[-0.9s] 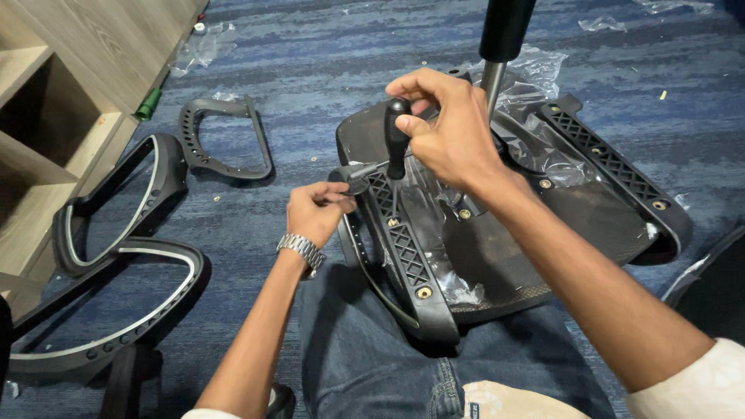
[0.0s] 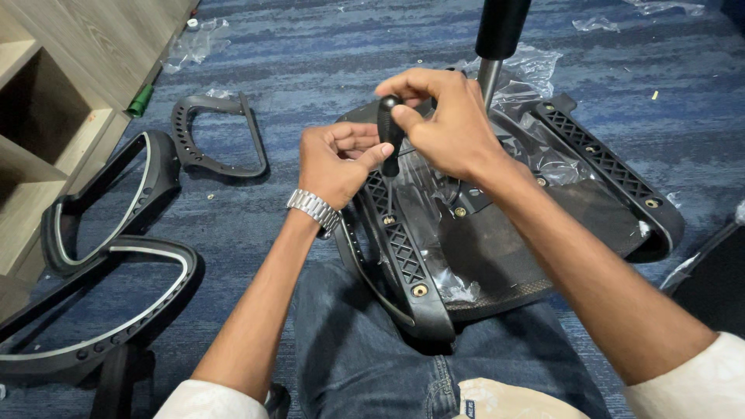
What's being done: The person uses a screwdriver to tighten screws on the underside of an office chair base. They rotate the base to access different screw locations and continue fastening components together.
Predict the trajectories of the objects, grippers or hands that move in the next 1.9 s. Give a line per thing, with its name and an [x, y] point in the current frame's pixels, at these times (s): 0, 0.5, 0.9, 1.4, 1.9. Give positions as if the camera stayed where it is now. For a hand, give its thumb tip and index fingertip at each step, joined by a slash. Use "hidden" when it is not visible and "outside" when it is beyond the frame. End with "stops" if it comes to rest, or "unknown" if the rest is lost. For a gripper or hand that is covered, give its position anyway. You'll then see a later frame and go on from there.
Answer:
left hand: [388, 149]/[380, 132] [399, 153]/[386, 121] stops
right hand: [391, 112]/[387, 88] [388, 119]/[384, 95] [371, 122]/[379, 97] [391, 118]/[383, 92] [393, 116]/[380, 95]

